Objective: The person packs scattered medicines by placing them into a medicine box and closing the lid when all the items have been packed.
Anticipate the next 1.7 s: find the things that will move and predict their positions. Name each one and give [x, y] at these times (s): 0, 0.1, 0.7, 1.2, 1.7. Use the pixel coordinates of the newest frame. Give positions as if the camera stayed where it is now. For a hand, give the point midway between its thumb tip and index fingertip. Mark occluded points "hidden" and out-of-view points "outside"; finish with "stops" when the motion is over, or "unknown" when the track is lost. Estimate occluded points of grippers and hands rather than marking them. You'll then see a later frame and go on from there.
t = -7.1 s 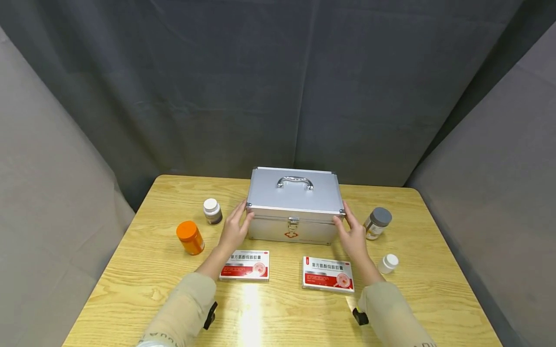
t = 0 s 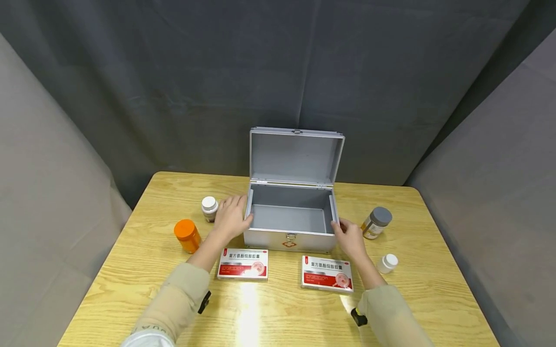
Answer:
right hand: [340, 220] [340, 219] [342, 219] [354, 208] [375, 196]

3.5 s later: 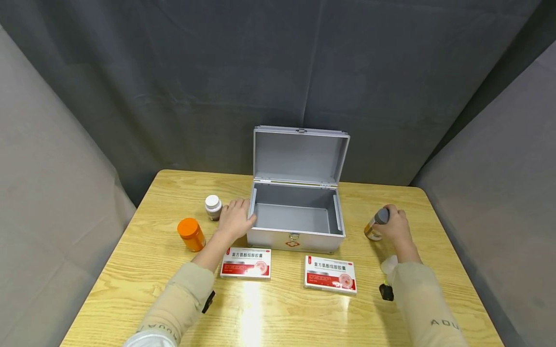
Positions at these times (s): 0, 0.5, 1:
pill bottle with gray cap: [377, 223] [374, 216] [368, 196]
right hand: [385, 215] [383, 208] [378, 190]

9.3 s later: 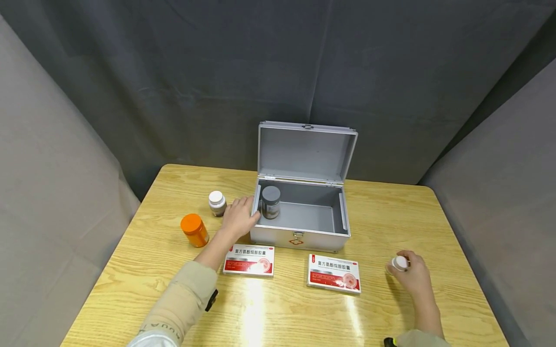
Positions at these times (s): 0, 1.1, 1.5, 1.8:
small white pill bottle: [399, 264] [393, 243] [380, 223] [365, 210]
right hand: [398, 259] [394, 237] [382, 219] [367, 207]

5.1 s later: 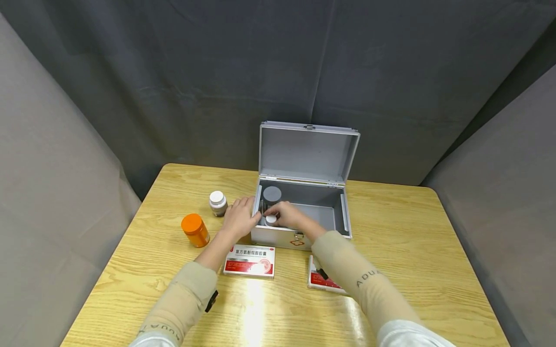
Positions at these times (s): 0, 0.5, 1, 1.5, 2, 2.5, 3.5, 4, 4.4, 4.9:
red and white medicine carton: [323, 279] [323, 279] [323, 279] [323, 279] [323, 279] [323, 279] [323, 279] [323, 279] [335, 274] [336, 274]
right hand: [276, 219] [276, 220] [276, 221] [281, 220] [298, 212] [303, 226] [329, 260] [334, 273] stops

